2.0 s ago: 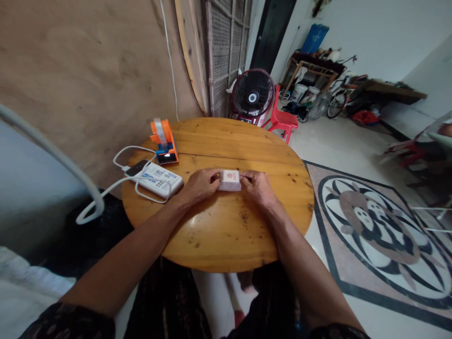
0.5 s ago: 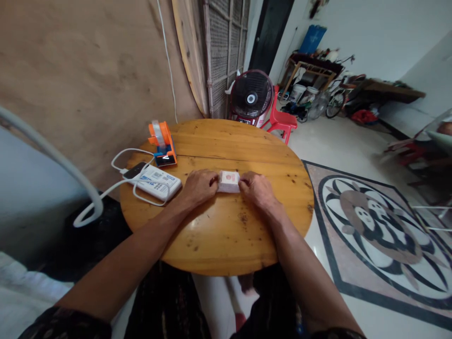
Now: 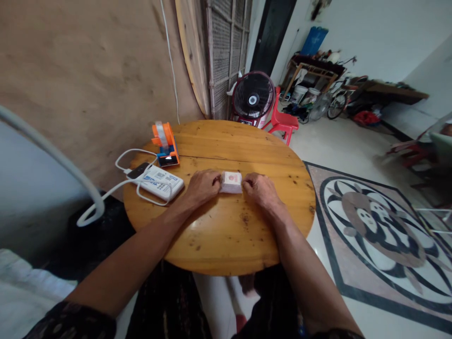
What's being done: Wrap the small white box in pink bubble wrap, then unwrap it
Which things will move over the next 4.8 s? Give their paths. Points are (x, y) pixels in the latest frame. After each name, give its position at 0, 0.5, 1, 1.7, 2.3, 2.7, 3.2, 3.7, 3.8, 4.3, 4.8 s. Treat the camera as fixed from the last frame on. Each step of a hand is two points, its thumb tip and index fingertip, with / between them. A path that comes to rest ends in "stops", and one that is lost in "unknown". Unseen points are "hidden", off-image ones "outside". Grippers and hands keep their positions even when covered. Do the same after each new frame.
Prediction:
small white box with red logo: (232, 181) (231, 181) (232, 181) (231, 181) (231, 181) (232, 182) (235, 186) (237, 188) (236, 189) (233, 199) (228, 199)
left hand: (216, 181)/(219, 183) (218, 182)/(221, 185) (215, 179)/(220, 163) (224, 190)/(228, 161) (225, 191)/(230, 163) (233, 184)/(227, 165) (235, 194)/(230, 163) (237, 199)/(234, 161) (238, 201)/(234, 161) (237, 190)/(235, 164) (233, 184)/(231, 190)
right hand: (247, 183)/(242, 184) (243, 183)/(240, 182) (243, 173)/(242, 170) (233, 179)/(231, 175) (235, 174)/(233, 178) (239, 173)/(236, 176) (246, 168)/(244, 171) (254, 164)/(253, 169) (256, 163)/(255, 168) (268, 158)/(265, 165) (268, 157)/(265, 163)

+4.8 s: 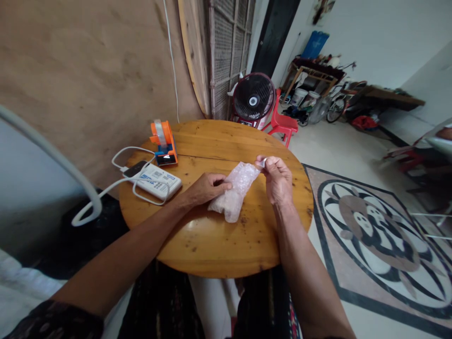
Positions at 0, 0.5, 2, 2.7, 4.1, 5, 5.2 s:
pink bubble wrap sheet: (235, 190) (230, 190) (232, 188) (237, 185) (239, 183) (236, 184) (234, 181)
left hand: (232, 186)/(230, 191) (229, 184)/(227, 189) (232, 193)/(237, 173) (230, 182)/(229, 169) (226, 182)/(231, 170) (224, 175)/(225, 173) (216, 165)/(215, 169)
right hand: (268, 159)/(265, 164) (255, 169)/(256, 165) (234, 177)/(238, 170) (254, 166)/(258, 176) (248, 168)/(248, 167) (246, 168)/(240, 173) (254, 164)/(252, 170)

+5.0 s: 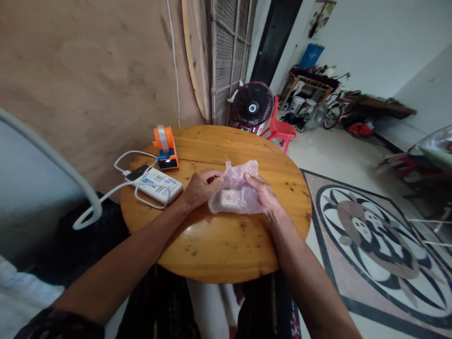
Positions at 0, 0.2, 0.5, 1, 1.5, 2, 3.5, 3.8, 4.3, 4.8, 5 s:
left hand: (225, 179)/(225, 178) (217, 170)/(215, 174) (215, 167)/(212, 172) (218, 174)/(211, 179) (209, 170)/(205, 171) (220, 179)/(224, 177) (218, 176)/(223, 175) (221, 180)/(229, 177) (224, 187)/(233, 177) (228, 183)/(233, 177) (223, 181)/(227, 180)
right hand: (246, 173)/(240, 178) (254, 169)/(252, 175) (256, 170)/(255, 172) (257, 170)/(256, 173) (257, 170)/(257, 172) (257, 171)/(258, 171) (261, 172)/(263, 176) (265, 170)/(265, 168) (252, 189)/(241, 185) (248, 180)/(243, 179) (250, 186)/(245, 180)

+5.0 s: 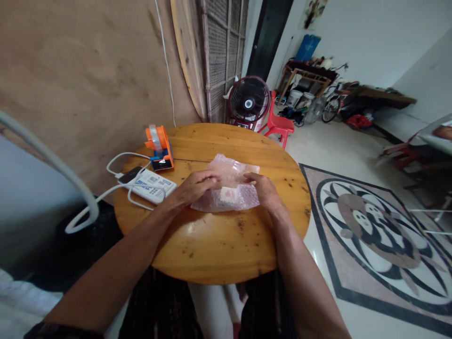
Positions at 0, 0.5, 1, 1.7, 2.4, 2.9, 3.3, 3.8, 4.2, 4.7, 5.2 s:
small white box with red logo: (228, 196) (228, 196) (228, 196) (228, 196) (228, 196) (228, 196) (228, 196) (228, 196) (228, 196) (225, 193) (242, 183)
pink bubble wrap sheet: (228, 186) (230, 189) (231, 195) (226, 201) (225, 200) (225, 201) (226, 201) (226, 201) (227, 200) (223, 199) (224, 196)
left hand: (219, 180)/(223, 178) (221, 210)/(228, 181) (220, 220)/(229, 182) (225, 224)/(229, 178) (224, 221)/(228, 179) (228, 211)/(228, 170) (228, 213)/(227, 179) unknown
right hand: (247, 184)/(242, 178) (247, 185)/(251, 184) (242, 185)/(243, 179) (240, 184)/(240, 173) (240, 182)/(237, 180) (240, 183)/(239, 173) (240, 180)/(241, 172) (242, 181)/(243, 170) (241, 180)/(241, 174) (231, 195)/(227, 176) (244, 189)/(243, 179)

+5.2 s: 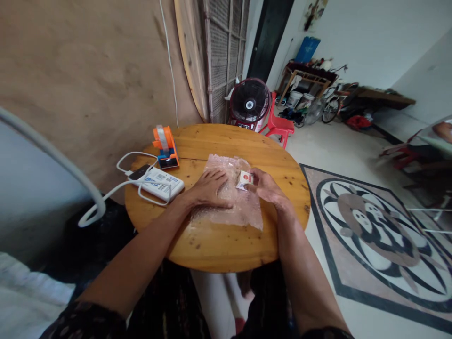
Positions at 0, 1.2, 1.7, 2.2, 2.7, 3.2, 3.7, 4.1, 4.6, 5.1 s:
small white box with red logo: (245, 181) (282, 181) stops
left hand: (232, 208)/(230, 178) (228, 201)/(230, 180) (231, 203)/(229, 180) (226, 194)/(225, 181) (225, 192)/(225, 184) (230, 202)/(230, 186) (229, 200)/(230, 184) (227, 198)/(228, 183) (228, 198)/(227, 185) (223, 190)/(222, 182)
right hand: (247, 186)/(245, 177) (218, 208)/(213, 192) (235, 182)/(236, 171) (237, 182)/(237, 170) (238, 181)/(239, 169) (240, 182)/(240, 169) (244, 181)/(239, 176) (246, 180)/(244, 174) (239, 184)/(239, 176) (246, 182)/(244, 175)

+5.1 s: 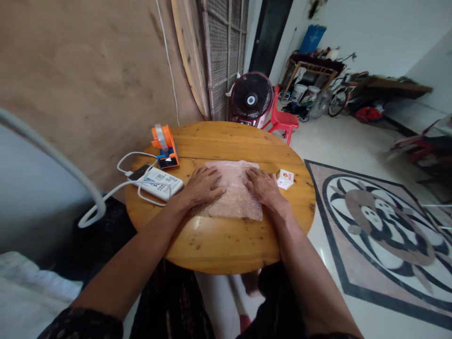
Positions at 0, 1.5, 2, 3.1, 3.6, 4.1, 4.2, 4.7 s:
left hand: (223, 189)/(222, 180) (225, 196)/(223, 183) (224, 200)/(227, 183) (229, 204)/(226, 180) (223, 186)/(224, 179) stops
right hand: (246, 180)/(245, 173) (248, 187)/(245, 183) (247, 175)/(248, 165) (249, 173)/(252, 168) (251, 173)/(252, 171) (253, 173)/(254, 172) (253, 173)/(254, 167) (249, 174)/(253, 166)

